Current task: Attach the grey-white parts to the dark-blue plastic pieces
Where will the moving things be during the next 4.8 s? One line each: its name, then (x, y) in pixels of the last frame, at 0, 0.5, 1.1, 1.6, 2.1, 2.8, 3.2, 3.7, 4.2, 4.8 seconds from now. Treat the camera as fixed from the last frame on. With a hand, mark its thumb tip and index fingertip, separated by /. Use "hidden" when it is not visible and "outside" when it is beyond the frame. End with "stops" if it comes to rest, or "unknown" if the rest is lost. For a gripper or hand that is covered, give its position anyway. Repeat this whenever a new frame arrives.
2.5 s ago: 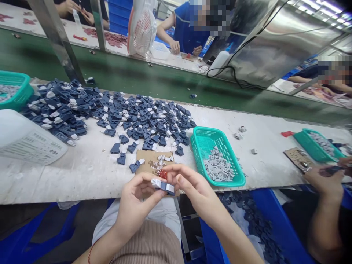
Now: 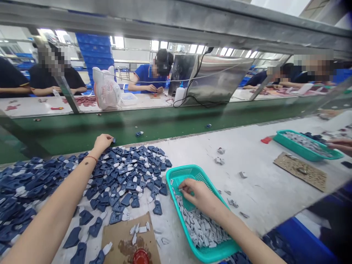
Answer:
dark-blue plastic piece with white tip: (113, 140) hidden hidden (59, 168) (59, 168) (59, 168) (59, 168) (59, 168) (59, 168) hidden
dark-blue plastic piece with white tip: (140, 133) (134, 132) (124, 142) outside outside outside outside outside outside (117, 216)
small grey-white part: hidden hidden (188, 197) (141, 263) outside outside outside outside outside hidden
left hand: (115, 138)/(113, 137) (137, 135)/(134, 132) (129, 145)/(126, 142) outside outside outside outside outside outside (104, 240)/(109, 230)
right hand: (183, 189)/(179, 191) (188, 193)/(182, 193) (187, 188)/(183, 186) (146, 263)/(142, 263) outside outside outside outside outside (181, 200)/(176, 196)

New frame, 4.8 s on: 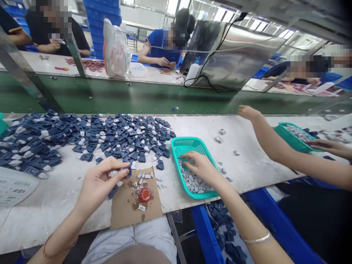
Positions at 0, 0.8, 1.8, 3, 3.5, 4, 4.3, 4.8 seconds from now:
dark-blue plastic piece with white tip: (127, 171) hidden (97, 107) stops
dark-blue plastic piece with white tip: (175, 109) (175, 109) (159, 97) (128, 204) (134, 202) (132, 203) (131, 204) (132, 210)
small grey-white part: hidden hidden hidden (141, 194) (139, 192) (132, 205) (131, 208) (132, 214)
left hand: (129, 170)/(131, 165) (133, 104)/(130, 101) (163, 103)/(160, 98) (125, 207)/(123, 203) (131, 206)/(128, 200) (132, 208)/(129, 201) (131, 211)/(128, 205) (129, 216)/(126, 207)
right hand: (185, 161)/(180, 159) (192, 156)/(186, 157) (191, 158)/(187, 158) (145, 193)/(140, 196) (137, 193)/(139, 191) (130, 207)/(129, 204) (129, 212)/(128, 211) (133, 199)/(129, 198)

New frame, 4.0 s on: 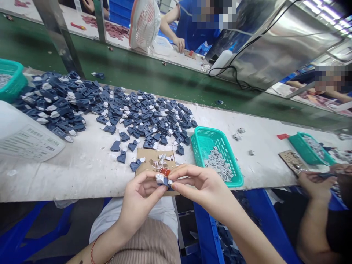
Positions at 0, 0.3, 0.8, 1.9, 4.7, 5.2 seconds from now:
dark-blue plastic piece with white tip: (164, 180) (162, 181) (165, 186) (169, 176) (125, 82) (125, 82)
dark-blue plastic piece with white tip: (219, 102) (219, 102) (219, 102) (219, 102) (191, 91) (175, 103)
small grey-white part: (170, 182) (169, 184) (174, 190) (184, 179) hidden hidden
left hand: (168, 185)/(163, 178) (167, 187)/(163, 181) (169, 191)/(165, 183) (181, 174)/(179, 167) (196, 91)/(193, 88) (183, 110)/(170, 102)
right hand: (171, 183)/(168, 180) (171, 188)/(168, 186) (179, 176)/(170, 175) (193, 167)/(171, 159) (217, 147)/(210, 150) (210, 154)/(205, 154)

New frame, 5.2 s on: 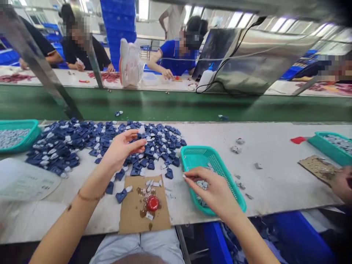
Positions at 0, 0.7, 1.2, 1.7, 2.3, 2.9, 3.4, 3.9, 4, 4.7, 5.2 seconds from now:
dark-blue plastic piece with white tip: (141, 135) (133, 209) (141, 211) (140, 213) (144, 215) (154, 218) (164, 202) (141, 118) (140, 116) (121, 117) (121, 117)
dark-blue plastic piece with white tip: (223, 117) (223, 117) (223, 117) (223, 117) (223, 117) (223, 117) (223, 117) (223, 117) (223, 117) (174, 122) (169, 115)
small grey-white part: (184, 176) (150, 202) (142, 210) (137, 217) (138, 220) (144, 220) (164, 201) hidden hidden hidden hidden
left hand: (148, 140)/(142, 132) (130, 212)/(129, 206) (137, 217)/(134, 210) (136, 219)/(134, 212) (140, 223)/(138, 216) (139, 226)/(145, 222) (157, 205)/(168, 204) (149, 116)/(147, 115) (147, 114)/(145, 114) (177, 119)/(179, 115) (177, 113)/(174, 112)
right hand: (187, 177)/(184, 176) (153, 202)/(150, 207) (142, 212)/(143, 210) (138, 219)/(134, 220) (134, 210)/(127, 209) (146, 206)/(134, 202) (169, 189)/(154, 181) (214, 167)/(208, 165) (213, 167)/(208, 169) (195, 161)/(192, 163) (197, 164)/(193, 164)

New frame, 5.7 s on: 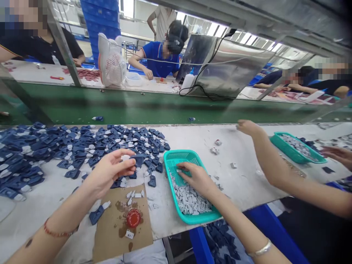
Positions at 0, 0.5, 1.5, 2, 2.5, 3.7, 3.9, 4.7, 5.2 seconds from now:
dark-blue plastic piece with white tip: (134, 158) (94, 233) (77, 260) outside outside outside outside (101, 138) (114, 112)
small grey-white part: (178, 170) (166, 180) (123, 222) (107, 243) (108, 245) (118, 248) (117, 253) hidden hidden
left hand: (137, 161)/(133, 155) (113, 225)/(111, 215) (106, 247)/(108, 237) (108, 246)/(107, 237) (107, 247)/(105, 240) (113, 251)/(113, 236) (115, 257)/(122, 249) (108, 138)/(108, 134) (119, 114)/(118, 111)
right hand: (180, 171)/(176, 169) (166, 182)/(167, 181) (123, 220)/(124, 225) (104, 251)/(108, 246) (106, 250)/(104, 252) (115, 229)/(107, 221) (125, 223)/(113, 217) (190, 180)/(183, 179) (194, 176)/(185, 180)

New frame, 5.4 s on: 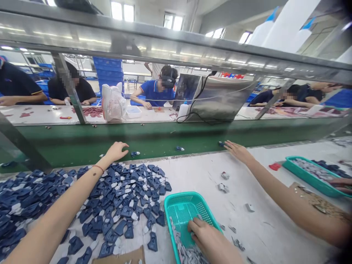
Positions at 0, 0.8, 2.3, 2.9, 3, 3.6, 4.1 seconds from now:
dark-blue plastic piece with white tip: (101, 156) outside outside outside outside outside hidden
dark-blue plastic piece with white tip: (135, 153) (117, 178) outside outside outside outside outside
small grey-white part: hidden (179, 223) outside outside outside outside outside
left hand: (128, 151)/(128, 147) (119, 179)/(118, 174) outside outside outside outside outside
right hand: (201, 233)/(190, 236) (181, 221)/(180, 222) outside outside outside outside outside

